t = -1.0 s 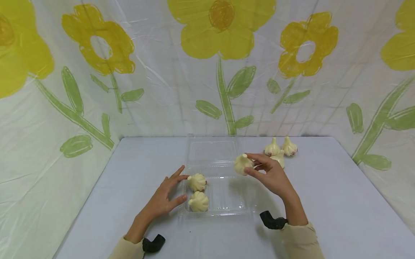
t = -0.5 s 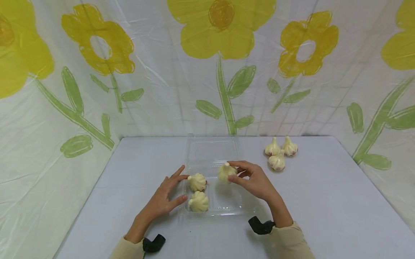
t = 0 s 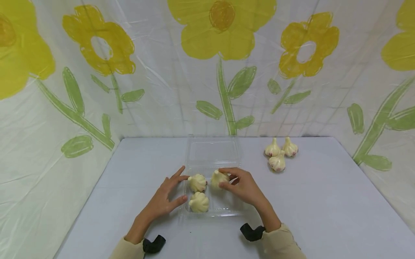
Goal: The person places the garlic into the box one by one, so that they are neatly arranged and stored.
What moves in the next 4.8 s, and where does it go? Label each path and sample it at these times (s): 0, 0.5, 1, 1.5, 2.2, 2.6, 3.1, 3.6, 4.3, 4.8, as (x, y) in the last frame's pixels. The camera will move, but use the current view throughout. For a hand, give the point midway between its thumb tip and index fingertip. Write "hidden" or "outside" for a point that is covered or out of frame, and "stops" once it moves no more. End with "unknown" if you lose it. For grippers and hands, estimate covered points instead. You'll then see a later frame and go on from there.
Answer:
right hand: (216, 178) (212, 183) (213, 182) (215, 181) (216, 178) (222, 173) (232, 167) (248, 161) (268, 158) (277, 159)

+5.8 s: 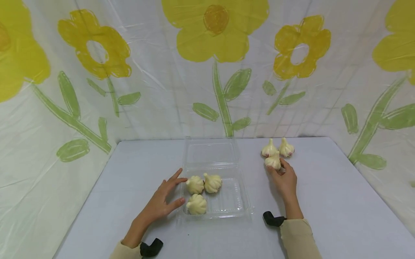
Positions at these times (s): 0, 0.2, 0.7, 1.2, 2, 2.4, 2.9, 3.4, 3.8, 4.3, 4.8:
white garlic bulb: (273, 163) (272, 163) (269, 162) (266, 159) (258, 158) (257, 157) (251, 157) (244, 161) (232, 169) (225, 177) (221, 181)
right hand: (273, 162) (272, 162) (269, 161) (267, 159) (258, 158) (255, 157) (252, 158) (244, 162) (232, 170) (225, 177) (222, 181)

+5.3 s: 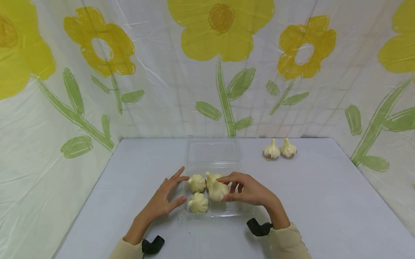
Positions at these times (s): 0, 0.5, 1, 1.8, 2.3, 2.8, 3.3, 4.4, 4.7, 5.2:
white garlic bulb: (218, 191) (217, 196) (217, 200) stops
right hand: (218, 191) (216, 196) (216, 199) (216, 201) (218, 196) (227, 184) (238, 174) (266, 161) (269, 161) (272, 153)

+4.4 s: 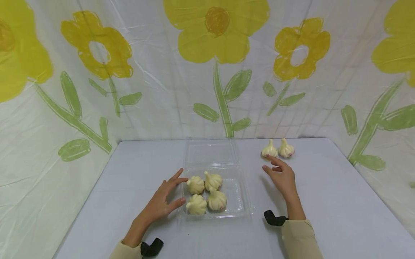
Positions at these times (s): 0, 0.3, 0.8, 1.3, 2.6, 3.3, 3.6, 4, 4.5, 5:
white garlic bulb: (269, 150) (269, 150) (269, 150) (268, 150) (268, 154) (263, 159) (259, 158) (255, 159) (247, 161) (239, 168)
right hand: (263, 161) (267, 162) (270, 153) (267, 150) (269, 154) (265, 159) (261, 158) (257, 159) (248, 161) (239, 167)

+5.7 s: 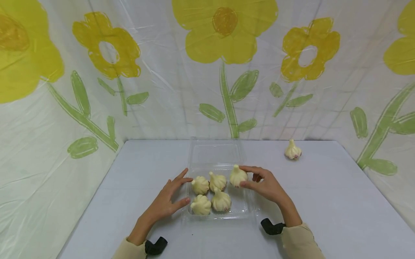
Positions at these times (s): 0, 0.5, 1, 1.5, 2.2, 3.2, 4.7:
right hand: (238, 177) (234, 181) (233, 183) (233, 184) (234, 183) (244, 174) (277, 166)

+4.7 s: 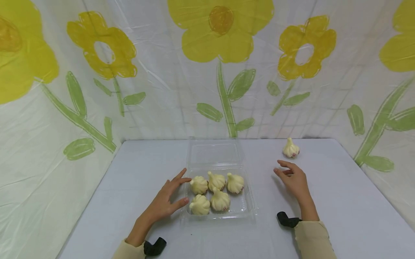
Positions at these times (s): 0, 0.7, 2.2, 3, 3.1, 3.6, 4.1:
white garlic bulb: (290, 150) (290, 150) (290, 149) (284, 155) (282, 155) (276, 160) (269, 161)
right hand: (275, 165) (289, 155) (289, 149) (284, 154) (283, 156) (276, 162) (271, 163)

